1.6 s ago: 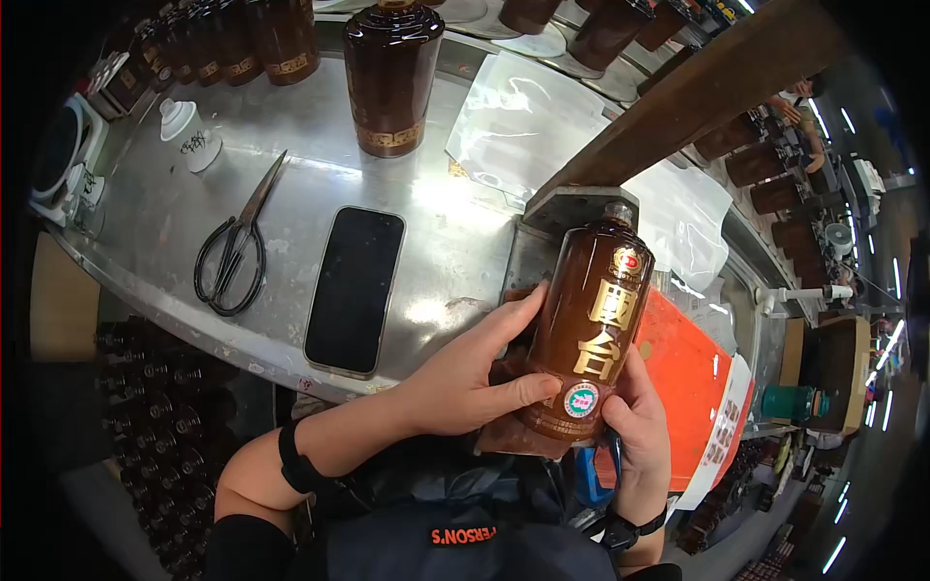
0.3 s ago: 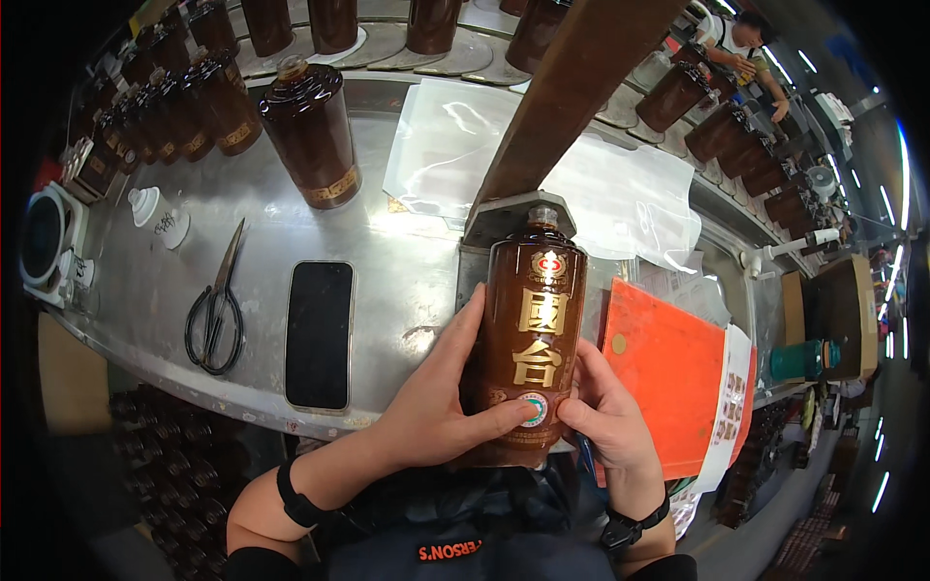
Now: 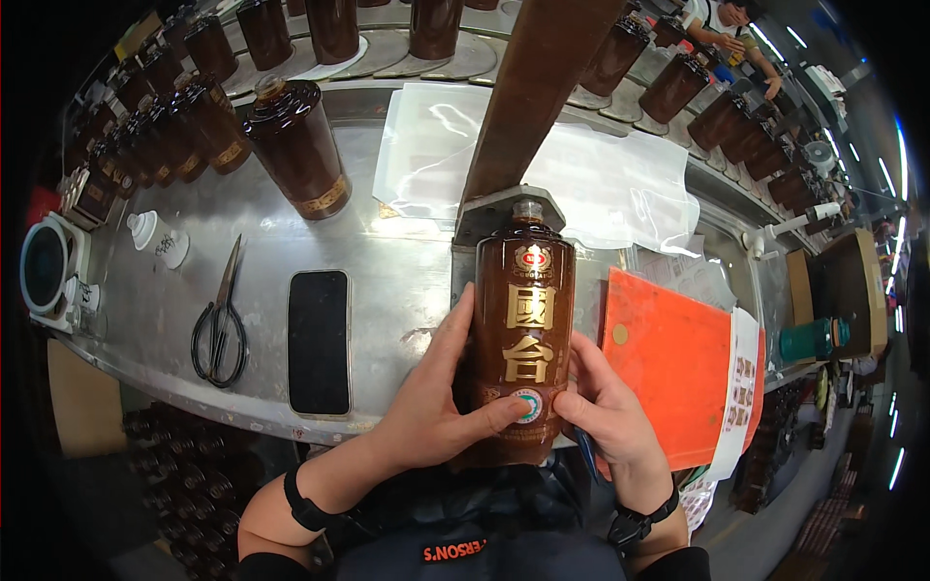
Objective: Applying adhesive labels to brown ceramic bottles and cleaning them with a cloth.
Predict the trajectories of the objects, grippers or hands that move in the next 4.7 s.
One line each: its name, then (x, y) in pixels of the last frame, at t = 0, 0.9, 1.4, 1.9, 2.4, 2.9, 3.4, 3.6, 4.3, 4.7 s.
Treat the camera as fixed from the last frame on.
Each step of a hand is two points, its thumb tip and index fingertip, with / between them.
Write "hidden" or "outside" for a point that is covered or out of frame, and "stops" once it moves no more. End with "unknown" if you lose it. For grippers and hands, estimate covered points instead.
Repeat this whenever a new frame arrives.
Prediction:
blue plastic scraper: (586, 447) (589, 449) (591, 445) (591, 447) (591, 447) (590, 445) (589, 443) (586, 445) (570, 442) (601, 363)
left hand: (523, 407)/(470, 292) (501, 385)/(467, 290) unknown
right hand: (550, 397)/(550, 322) (552, 401)/(549, 327) (562, 393)/(561, 325) (565, 396)/(561, 324) (564, 391)/(562, 322) (565, 392)/(563, 323) (562, 390)/(560, 321) (561, 393)/(559, 322) (541, 390)/(542, 321) (624, 350)/(607, 310)

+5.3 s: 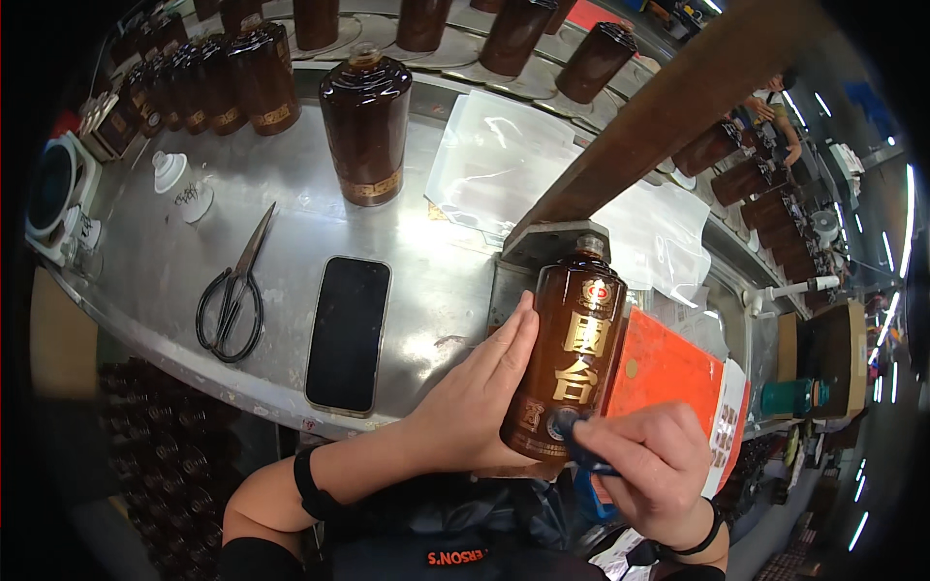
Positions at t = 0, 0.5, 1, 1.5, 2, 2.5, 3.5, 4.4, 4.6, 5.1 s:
brown bottle with gold lettering: (568, 354) (570, 354) (543, 349) (524, 337) (516, 332) (551, 345) (579, 346) (572, 348) stops
blue plastic scraper: (584, 443) (654, 392) (616, 431) (600, 410) (599, 390) (653, 343) (633, 412) (653, 419) (646, 421) (628, 433)
left hand: (548, 453)/(530, 307) (543, 457)/(539, 317) (516, 450)/(502, 303) (496, 442)/(489, 296) (483, 436)/(484, 296) (499, 442)/(542, 320) (529, 448)/(549, 345) (557, 420)/(521, 313) (553, 421)/(520, 315) (554, 436)/(519, 313)
right hand: (596, 466)/(585, 424) (640, 392)/(662, 368) (637, 404)/(627, 391) (599, 403)/(597, 388) (596, 397)/(589, 378) (630, 359)/(633, 336) (626, 409)/(626, 388) (651, 415)/(658, 393) (643, 418)/(648, 393) (615, 446)/(631, 421)

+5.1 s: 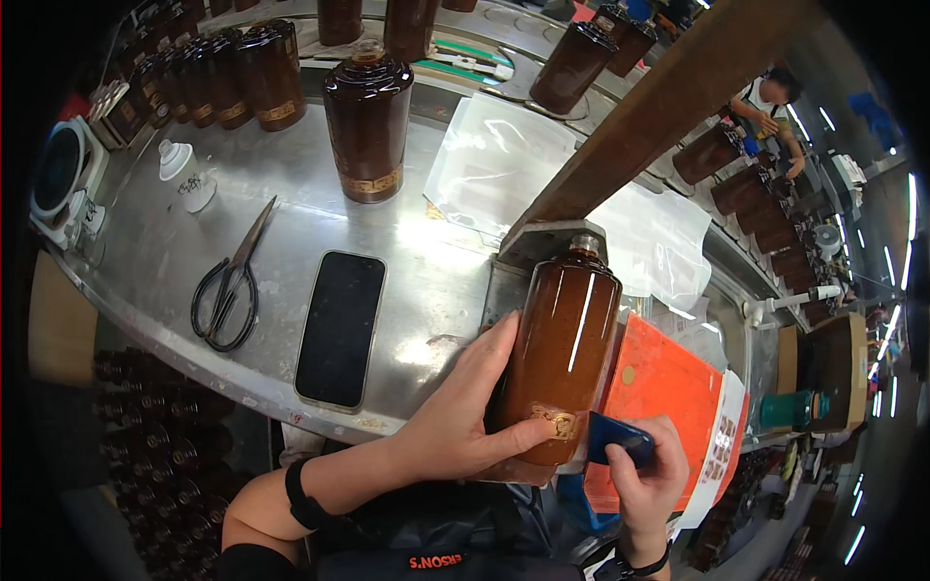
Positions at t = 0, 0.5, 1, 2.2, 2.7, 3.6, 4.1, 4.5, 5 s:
blue plastic scraper: (618, 442) (578, 462) (651, 465) (589, 438) (567, 475) (565, 450) (586, 442) (552, 456) (551, 459)
left hand: (541, 442)/(511, 316) (564, 474)/(527, 311) (571, 460)/(530, 315) (548, 481)/(531, 318) (535, 455)/(528, 323) (538, 471)/(524, 324) (523, 461)/(516, 311) (527, 469)/(518, 320) (516, 461)/(511, 321)
right hand: (603, 455)/(621, 430) (589, 476)/(590, 444) (627, 467)/(646, 449) (602, 467)/(589, 428) (574, 504)/(541, 482) (571, 435)/(563, 410) (582, 450)/(573, 428) (575, 478)/(553, 452) (567, 483)/(549, 456)

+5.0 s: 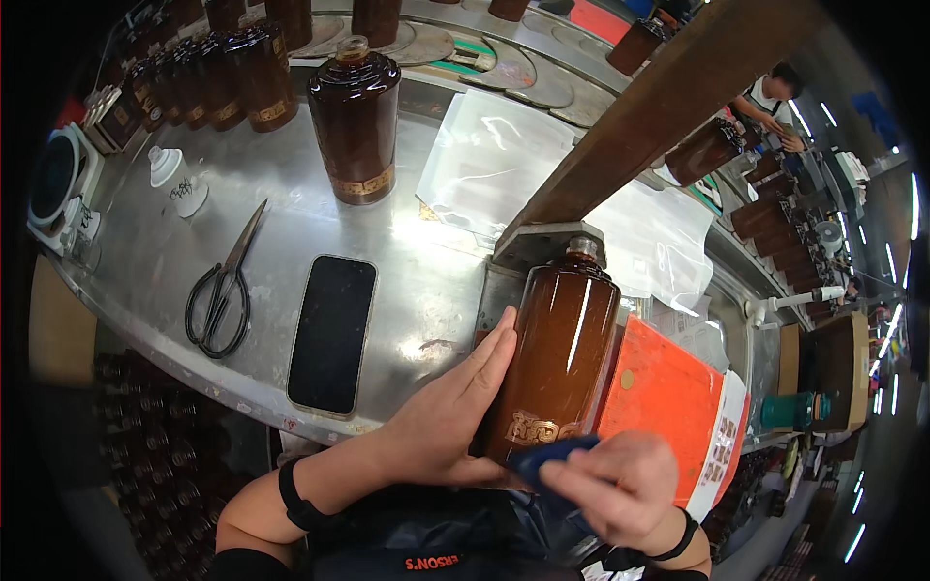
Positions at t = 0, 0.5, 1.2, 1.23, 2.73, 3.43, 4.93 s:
blue plastic scraper: (552, 468) (633, 403) (579, 485) (591, 458) (591, 472) (611, 427) (564, 446)
left hand: (518, 468)/(513, 328) (509, 453)/(512, 328) (536, 454)/(526, 317) (537, 454)/(518, 312) (529, 469)/(513, 315) (511, 453)/(516, 321) (533, 470)/(532, 345)
right hand: (569, 491)/(550, 467) (618, 422)/(619, 395) (580, 490)/(568, 467) (591, 478)/(581, 445) (580, 474)/(588, 451) (600, 430)/(610, 419) (577, 482)/(558, 455)

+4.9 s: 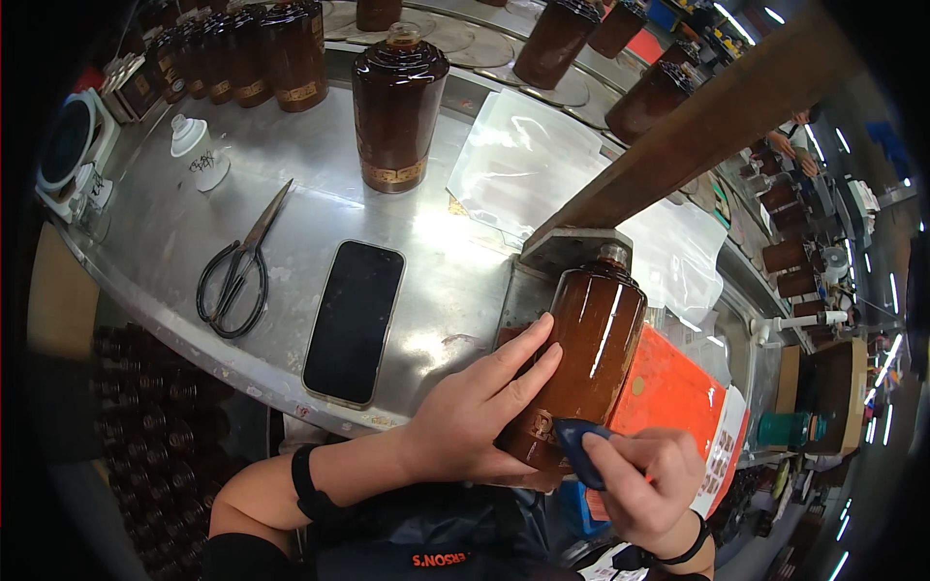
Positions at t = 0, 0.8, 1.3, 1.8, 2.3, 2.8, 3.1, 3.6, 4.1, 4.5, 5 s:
brown bottle with gold lettering: (584, 359) (578, 362) (575, 362) (572, 361) (569, 357) (559, 359) (541, 353) (534, 342) (540, 359) (543, 358) (540, 351)
blue plastic scraper: (583, 447) (601, 451) (593, 452) (679, 348) (556, 447) (635, 313) (627, 317) (524, 467) (719, 363) (700, 351) (686, 348)
pink printed decal sheets: (697, 346) (697, 346) (697, 346) (697, 346) (697, 346) (697, 346) (697, 346) (697, 346) (697, 346) (697, 346) (672, 326)
left hand: (548, 471)/(561, 347) (536, 470)/(537, 330) (534, 459)/(542, 331) (526, 448)/(545, 330) (524, 448)/(552, 336) (526, 452)/(533, 324) (503, 448)/(519, 330) (494, 442)/(518, 335) (519, 450)/(540, 349) (527, 446)/(545, 346) (528, 440)/(542, 338)
right hand: (591, 483)/(578, 456) (609, 476)/(596, 453) (610, 467)/(602, 442) (669, 354)/(678, 333) (585, 443)/(570, 426) (626, 360)/(621, 327) (632, 339)/(632, 304) (549, 476)/(534, 464) (721, 333)/(712, 347) (694, 327)/(692, 316) (675, 326)/(672, 320)

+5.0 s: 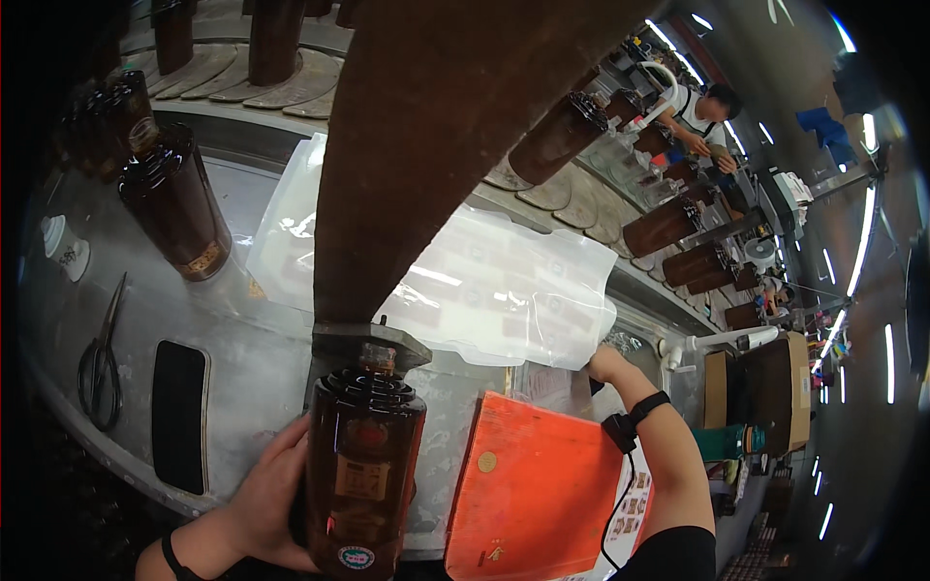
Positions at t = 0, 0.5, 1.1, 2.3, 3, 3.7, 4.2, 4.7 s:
brown bottle with gold lettering: (363, 465) (358, 458) (356, 455) (348, 416) stops
blue plastic scraper: (596, 385) (591, 388) (617, 391) (738, 433) (674, 442) (638, 468) (619, 414) (618, 419)
pink printed decal sheets: (559, 388) (557, 393) (594, 448) outside outside (560, 552) outside outside
left hand: (365, 558)/(362, 452) (355, 551)/(350, 448) (351, 546)/(338, 427) (331, 499)/(311, 393) (336, 499)/(314, 393) (331, 499)/(319, 397) (331, 512)/(313, 397) (330, 510)/(311, 398)
right hand: (580, 364)/(577, 357) (572, 369)/(564, 359) (605, 370)/(600, 368) (741, 382)/(735, 368) (658, 412)/(656, 419) (604, 456)/(617, 458) (596, 391)/(598, 376) (609, 386)/(604, 386)

